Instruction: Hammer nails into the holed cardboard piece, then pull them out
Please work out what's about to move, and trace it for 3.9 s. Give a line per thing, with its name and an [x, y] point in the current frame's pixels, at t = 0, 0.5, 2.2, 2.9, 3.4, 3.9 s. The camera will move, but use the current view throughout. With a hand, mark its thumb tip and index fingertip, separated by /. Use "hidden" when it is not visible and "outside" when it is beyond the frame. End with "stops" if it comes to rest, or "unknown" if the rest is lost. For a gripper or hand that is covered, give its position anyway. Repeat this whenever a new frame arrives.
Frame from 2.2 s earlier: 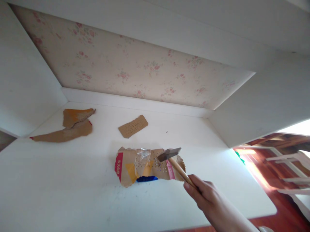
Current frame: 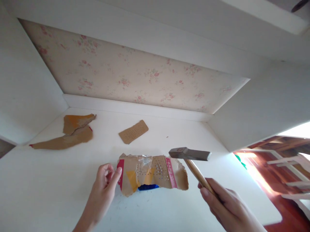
hammer with wooden handle: [195, 170] [196, 163] [178, 155] [178, 155] [190, 166] [212, 179]
holed cardboard piece with red stripes: [152, 173] [152, 172] [154, 178] [154, 178] [154, 178] [158, 175]
left hand: [121, 168]/[115, 171] [131, 173]/[128, 176] [118, 189]/[115, 188] [132, 142]/[131, 143] [131, 139]/[131, 140] [166, 176]/[164, 172]
right hand: [200, 186]/[204, 201] [197, 174]/[198, 180] [189, 180]/[184, 174] [188, 180]/[183, 174] [192, 173]/[189, 175] [212, 190]/[203, 187]

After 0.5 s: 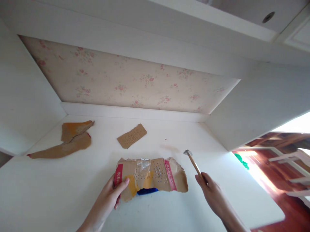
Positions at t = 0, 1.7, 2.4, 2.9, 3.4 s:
hammer with wooden handle: [194, 164] [177, 157] [177, 157] [189, 167] [210, 179]
holed cardboard piece with red stripes: [150, 175] [153, 181] [152, 182] [152, 182] [157, 178]
left hand: [129, 178]/[126, 182] [117, 195]/[114, 194] [131, 146]/[129, 148] [128, 143]/[129, 145] [163, 179]/[162, 175]
right hand: [196, 175]/[197, 181] [189, 182]/[183, 177] [188, 182]/[183, 176] [191, 175]/[189, 177] [209, 190]/[201, 188]

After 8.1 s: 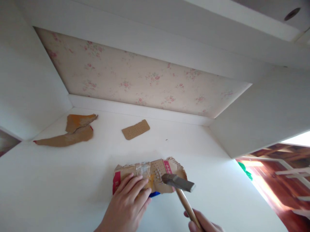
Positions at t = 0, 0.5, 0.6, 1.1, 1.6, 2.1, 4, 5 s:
hammer with wooden handle: hidden hidden hidden [180, 184] [183, 182] [185, 180] hidden [184, 167]
holed cardboard piece with red stripes: [150, 177] [150, 176] [150, 176] [151, 177] [151, 176] [150, 175] hidden [138, 137]

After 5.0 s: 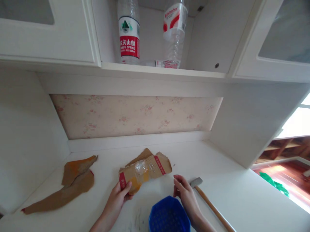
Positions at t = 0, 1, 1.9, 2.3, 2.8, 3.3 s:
holed cardboard piece with red stripes: [145, 170] [146, 169] [147, 164] [144, 168] stops
left hand: [132, 181]/[131, 178] [130, 180]/[132, 176] [150, 169]/[150, 174] [149, 172]/[150, 177] [149, 173]/[150, 178] [150, 173]/[151, 180]
right hand: [173, 178]/[173, 177] [160, 169]/[157, 170] [159, 171]/[153, 170] [159, 171]/[152, 168] [156, 178]/[151, 170] [156, 178]/[150, 171]

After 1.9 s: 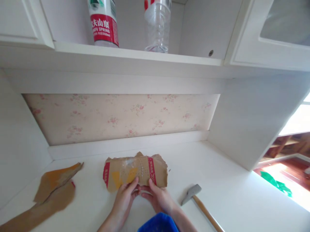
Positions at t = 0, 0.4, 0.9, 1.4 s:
left hand: [139, 179]/[139, 183] [138, 182]/[139, 188] [138, 183]/[140, 189] [139, 183]/[140, 192]
right hand: [149, 180]/[143, 179] [149, 181]/[142, 177] [145, 189]/[140, 179] [145, 190]/[139, 180]

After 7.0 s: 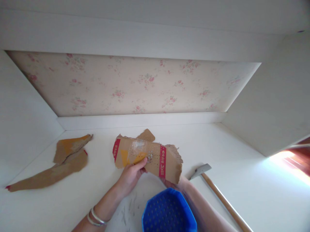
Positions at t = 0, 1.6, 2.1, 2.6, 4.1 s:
holed cardboard piece with red stripes: [147, 157] [147, 164] [147, 167] [146, 165] [128, 156]
bunch of small metal nails: [150, 157] [157, 157] [156, 159] stops
left hand: [147, 158]/[148, 158] [152, 166]/[146, 153] unknown

